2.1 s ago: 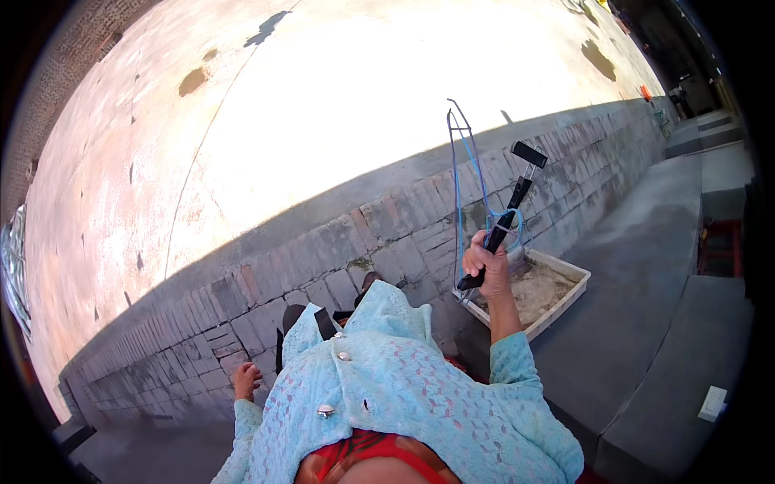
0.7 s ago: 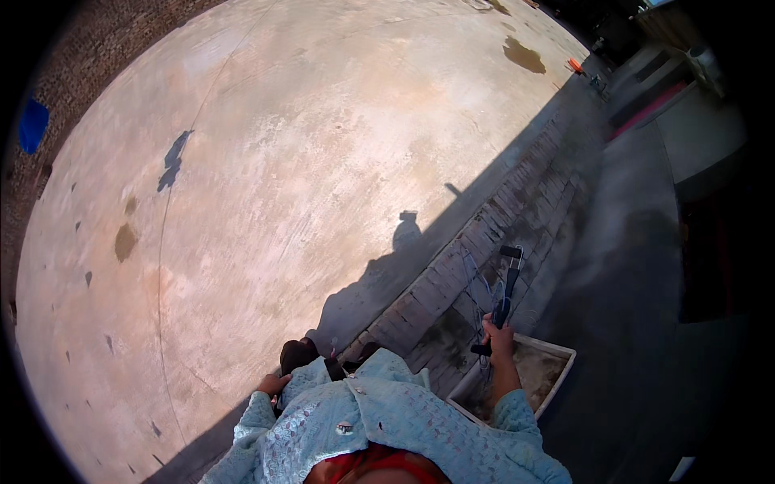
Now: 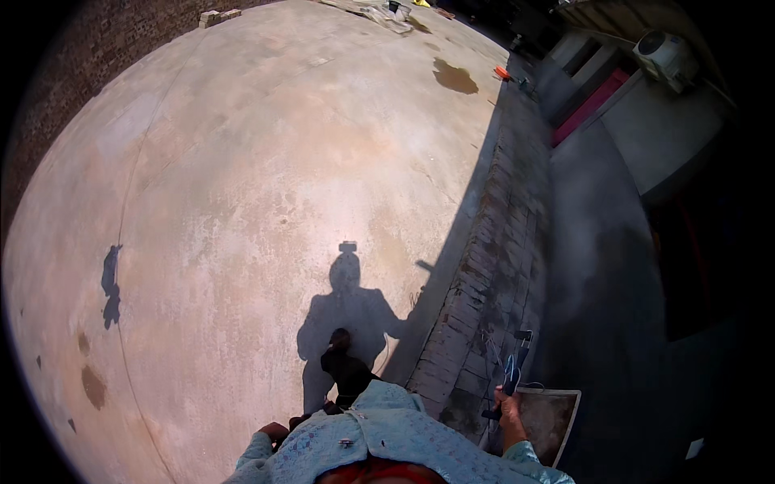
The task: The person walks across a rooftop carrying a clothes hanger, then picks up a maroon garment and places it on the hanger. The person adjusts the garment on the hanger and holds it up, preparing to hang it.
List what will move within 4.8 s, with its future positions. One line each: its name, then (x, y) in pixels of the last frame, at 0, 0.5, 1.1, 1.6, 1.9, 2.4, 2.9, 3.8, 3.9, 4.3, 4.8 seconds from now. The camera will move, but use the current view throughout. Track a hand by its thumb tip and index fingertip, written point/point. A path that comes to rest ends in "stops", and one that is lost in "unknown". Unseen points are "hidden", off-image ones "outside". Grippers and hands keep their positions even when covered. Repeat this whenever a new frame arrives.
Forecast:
black clip hanger: (511, 378) (440, 198) (458, 227) (407, 102) (408, 81) (412, 108) (400, 47) (428, 57) (428, 51) (432, 36) (435, 47)
light blue wire hanger: (494, 380) (423, 196) (450, 224) (395, 103) (395, 83) (406, 109) (394, 46) (422, 57) (421, 51) (425, 36) (431, 47)
purple wire hanger: (490, 375) (419, 192) (448, 221) (393, 101) (393, 82) (403, 109) (391, 45) (420, 57) (420, 50) (424, 36) (430, 47)
left hand: (291, 436)/(286, 439) (265, 308)/(263, 314) (266, 226)/(265, 233) (284, 141)/(281, 148) (294, 114)/(291, 119) (302, 90)/(298, 96) (329, 68)/(327, 72) (356, 44)/(353, 47) (359, 41)/(356, 44) (367, 42)/(365, 44) (374, 35)/(372, 38)
right hand: (495, 390)/(499, 388) (428, 209)/(429, 209) (441, 233)/(443, 236) (399, 109)/(399, 110) (399, 84)/(400, 86) (401, 110)/(402, 112) (394, 49)/(393, 50) (421, 57)/(422, 58) (422, 51)/(422, 52) (425, 36)/(426, 38) (430, 47)/(430, 48)

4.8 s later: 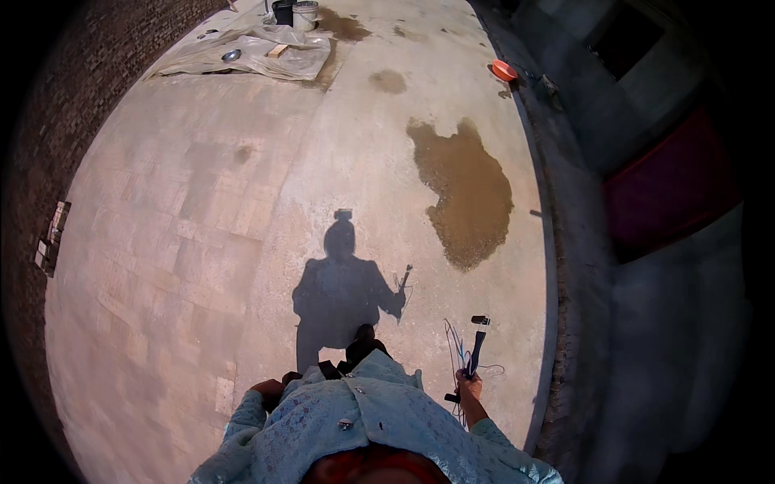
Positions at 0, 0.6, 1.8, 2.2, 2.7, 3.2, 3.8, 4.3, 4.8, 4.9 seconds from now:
black clip hanger: (472, 361) (455, 203) (401, 28) (393, 18) (387, 9) (376, 11) outside outside outside outside
light blue wire hanger: (459, 361) (433, 206) (380, 31) (378, 20) (366, 10) (358, 7) outside outside outside outside
purple wire hanger: (455, 357) (429, 203) (378, 28) (378, 21) (368, 11) (359, 7) outside outside outside outside
left hand: (287, 397)/(286, 396) (303, 295)/(303, 300) (338, 83)/(335, 89) (370, 27)/(373, 29) (368, 17)/(368, 17) (358, 5)/(362, 8) outside outside outside outside
right hand: (457, 369)/(458, 372) (443, 217)/(445, 219) (394, 35)/(391, 36) (388, 23)/(384, 24) (382, 12)/(378, 14) (372, 12)/(369, 15) outside outside outside outside

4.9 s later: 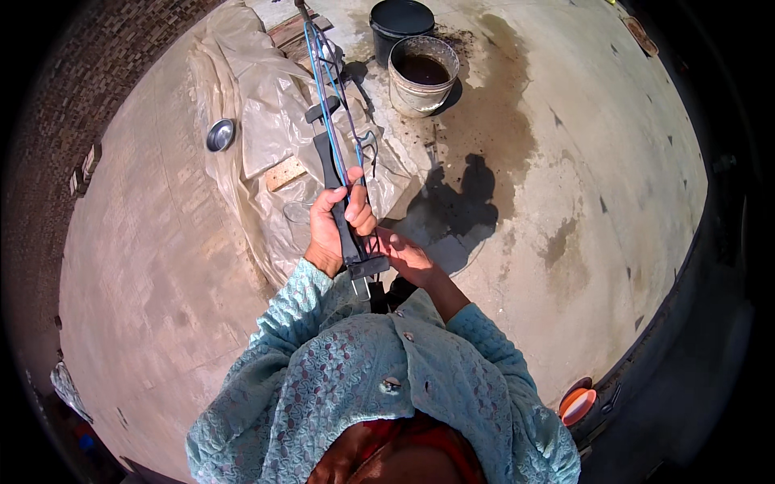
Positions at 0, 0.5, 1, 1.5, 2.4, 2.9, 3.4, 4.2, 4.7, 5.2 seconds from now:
black clip hanger: (338, 200) (338, 134) (315, 91) outside stops
light blue wire hanger: (331, 121) (342, 95) (399, 34) (432, 10) (409, 31) (418, 52) (419, 19) (412, 44) (424, 22) (425, 62)
purple wire hanger: (349, 139) (360, 90) (411, 18) outside (412, 29) (420, 50) (415, 18) (413, 42) (427, 22) (426, 61)
left hand: (342, 191)/(360, 172) (341, 126)/(351, 105) (321, 82)/(330, 77) outside outside/(311, 5) outside/(313, 0) stops
right hand: (395, 237)/(373, 229) (401, 134)/(393, 137) (442, 50)/(436, 53) (458, 20)/(454, 22) (417, 39)/(416, 35) (418, 50)/(413, 50) (429, 19)/(427, 15) (409, 38)/(407, 36) (435, 26)/(435, 21) (418, 62)/(419, 63)

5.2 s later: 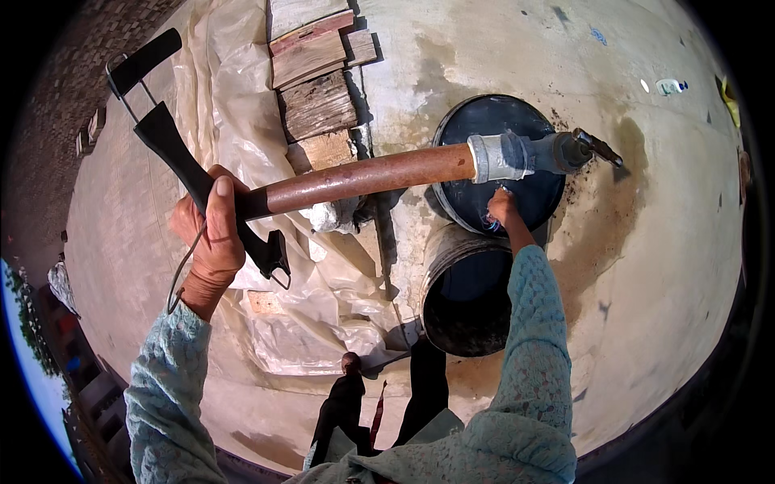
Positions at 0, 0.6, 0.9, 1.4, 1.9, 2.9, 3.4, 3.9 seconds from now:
light blue wire hanger: (496, 208) (528, 221) (497, 203) (479, 205) (520, 206) (514, 209) (501, 194) (485, 194)
purple wire hanger: (499, 206) (531, 218) (502, 201) (485, 202) (517, 204) (518, 209) (505, 193) (489, 191)
left hand: (220, 181)/(235, 197) (233, 180)/(236, 191) (233, 183)/(237, 190) (238, 185)/(236, 196) (243, 184)/(241, 190) (240, 191)/(238, 199) (234, 197)/(231, 204) (237, 197)/(234, 203)
right hand: (486, 206)/(487, 202) (551, 262)/(563, 223) (508, 223)/(515, 202) (478, 197)/(479, 193) (532, 235)/(548, 208) (521, 214)/(519, 199) (500, 200)/(502, 193) (484, 194)/(483, 187)

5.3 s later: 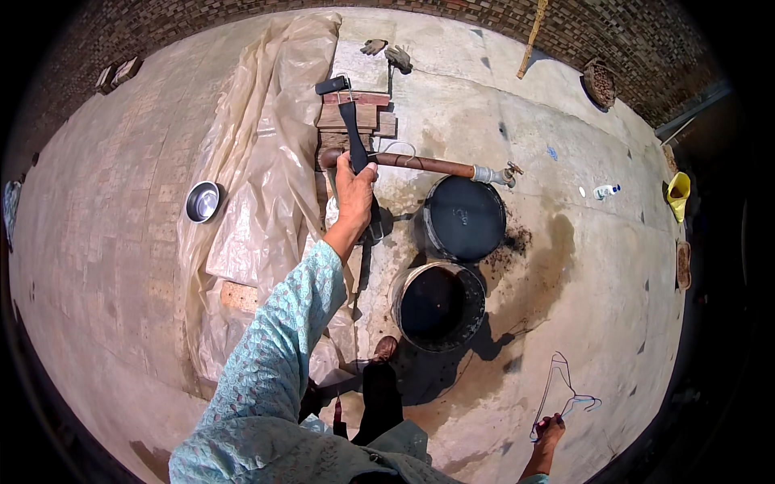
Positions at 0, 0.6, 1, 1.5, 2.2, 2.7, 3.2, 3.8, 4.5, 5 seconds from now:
black clip hanger: (358, 151) (384, 181) (376, 192) (352, 179) (352, 179) (352, 179) (352, 179) hidden hidden hidden
light blue wire hanger: (557, 399) (546, 399) (539, 397) (556, 368) (355, 337) (171, 367) (99, 408) (65, 401) hidden hidden
purple wire hanger: (558, 392) (544, 392) (538, 390) (555, 357) (348, 344) (178, 378) (107, 413) (70, 406) hidden hidden
left hand: (373, 166)/(364, 155) (370, 188)/(381, 169) (361, 195)/(373, 179) (315, 271)/(321, 252) (249, 447)/(247, 443) outside outside outside (94, 458)/(96, 453) unknown
right hand: (554, 417)/(557, 413) (545, 418)/(544, 416) (541, 416)/(540, 415) (553, 397)/(555, 391) (386, 399)/(390, 382) (226, 414)/(215, 392) (121, 433)/(116, 419) (74, 408)/(74, 402) unknown

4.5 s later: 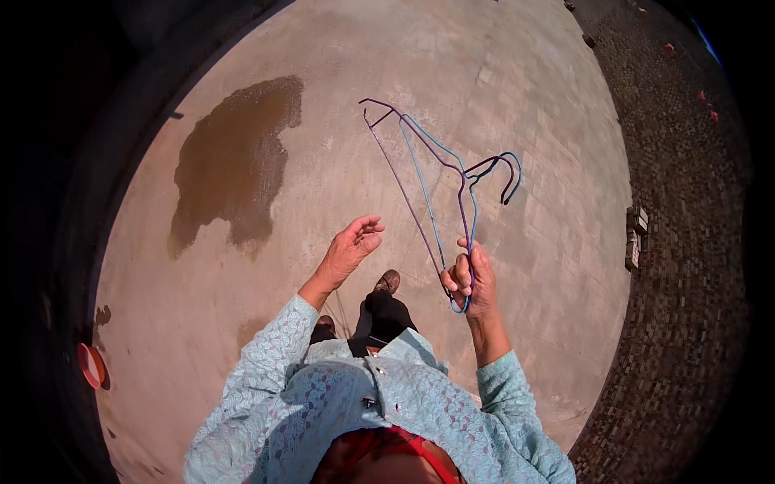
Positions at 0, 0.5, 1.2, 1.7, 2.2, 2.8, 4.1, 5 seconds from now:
light blue wire hanger: (444, 194) (446, 92) (492, 62) (456, 25) outside outside outside outside
purple wire hanger: (434, 194) (434, 86) (367, 18) outside outside outside outside outside
left hand: (374, 237)/(375, 224) (421, 100)/(424, 101) (395, 29)/(401, 32) outside outside outside outside outside
right hand: (480, 247)/(462, 243) (474, 129)/(460, 129) (484, 70)/(483, 69) (463, 38)/(460, 37) (401, 2)/(389, 12) outside outside outside

